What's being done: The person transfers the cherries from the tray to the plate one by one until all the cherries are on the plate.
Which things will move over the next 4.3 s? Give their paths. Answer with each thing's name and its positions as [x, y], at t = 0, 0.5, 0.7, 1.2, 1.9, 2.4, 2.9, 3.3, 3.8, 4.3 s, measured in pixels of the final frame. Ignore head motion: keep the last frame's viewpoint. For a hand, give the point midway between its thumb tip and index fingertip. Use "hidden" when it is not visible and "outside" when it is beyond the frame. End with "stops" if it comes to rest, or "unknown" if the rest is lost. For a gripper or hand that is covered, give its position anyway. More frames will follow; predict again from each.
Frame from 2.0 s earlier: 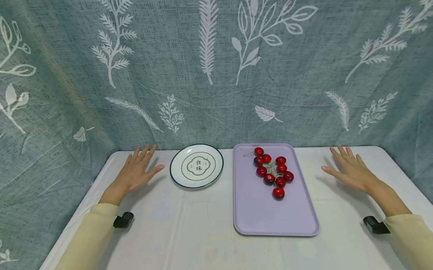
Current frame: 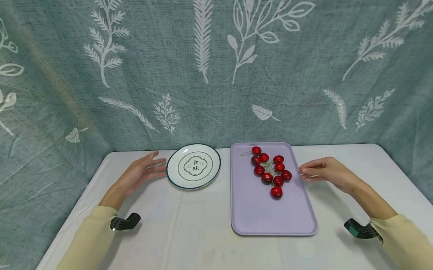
red cherry with stem: [276, 193] [276, 193] [276, 193] [276, 193] [276, 193] [276, 193] [276, 193] [280, 189] [269, 190] [246, 178]
red cherry with stem: [278, 181] [278, 181] [278, 181] [278, 181] [275, 174] stops
left hand: [150, 152] [158, 159] [160, 161] [162, 162] [161, 160] [161, 160] [162, 162] stops
right hand: [290, 169] [278, 175] [276, 175] [272, 176] [264, 179] [262, 184] [262, 182] [263, 181] [257, 179] [242, 170]

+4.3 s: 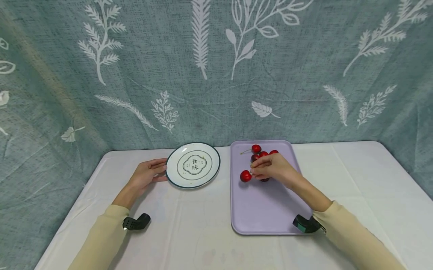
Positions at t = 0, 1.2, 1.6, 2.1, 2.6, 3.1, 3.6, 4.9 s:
red cherry with stem: [246, 176] [209, 165] [201, 162] [193, 159] [184, 155] stops
right hand: [242, 168] [210, 159] [202, 157] [192, 153] [185, 154] [183, 160] [185, 161] [223, 141]

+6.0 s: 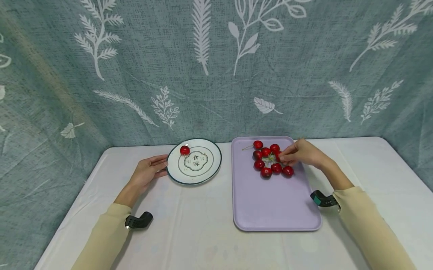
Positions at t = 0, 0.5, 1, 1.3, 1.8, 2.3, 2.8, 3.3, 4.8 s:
red cherry with stem: [288, 172] [287, 177] [287, 176] [286, 175] [286, 170] [272, 155] [256, 146] [237, 140] [195, 144]
right hand: [270, 158] [277, 171] [279, 171] [278, 172] [280, 167] [269, 157] [254, 149] [235, 144] [194, 146]

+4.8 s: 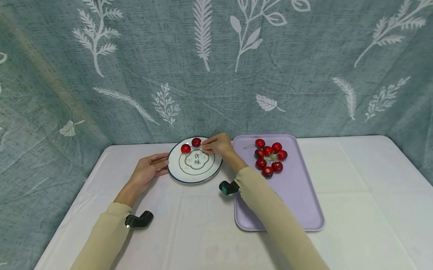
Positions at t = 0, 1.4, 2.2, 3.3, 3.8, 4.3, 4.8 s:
right hand: [195, 145] [193, 142] [203, 142] [259, 156] [265, 161] [266, 165] [270, 168]

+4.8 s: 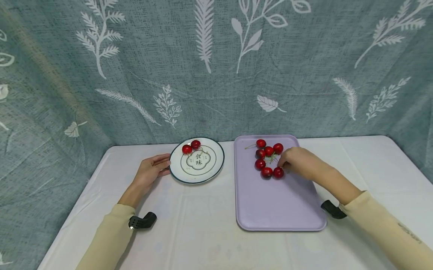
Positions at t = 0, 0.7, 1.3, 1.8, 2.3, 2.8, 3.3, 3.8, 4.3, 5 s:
red cherry with stem: [278, 173] [276, 159] [256, 145] [245, 136] [225, 138] [213, 138] [208, 140] [206, 141] stops
right hand: [271, 168] [271, 155] [253, 146] [241, 141] [221, 143] [209, 144] [204, 146] [201, 146] [198, 146] [197, 146]

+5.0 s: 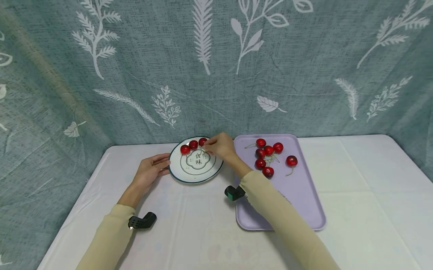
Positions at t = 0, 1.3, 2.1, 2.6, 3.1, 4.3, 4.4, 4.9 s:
red cherry with stem: [292, 160] [292, 160] [292, 160] [292, 160] [289, 161] [269, 143] [266, 141] [250, 138]
right hand: [196, 146] [221, 144] [274, 153] [285, 168] [281, 169] [263, 148] [260, 147] [245, 144]

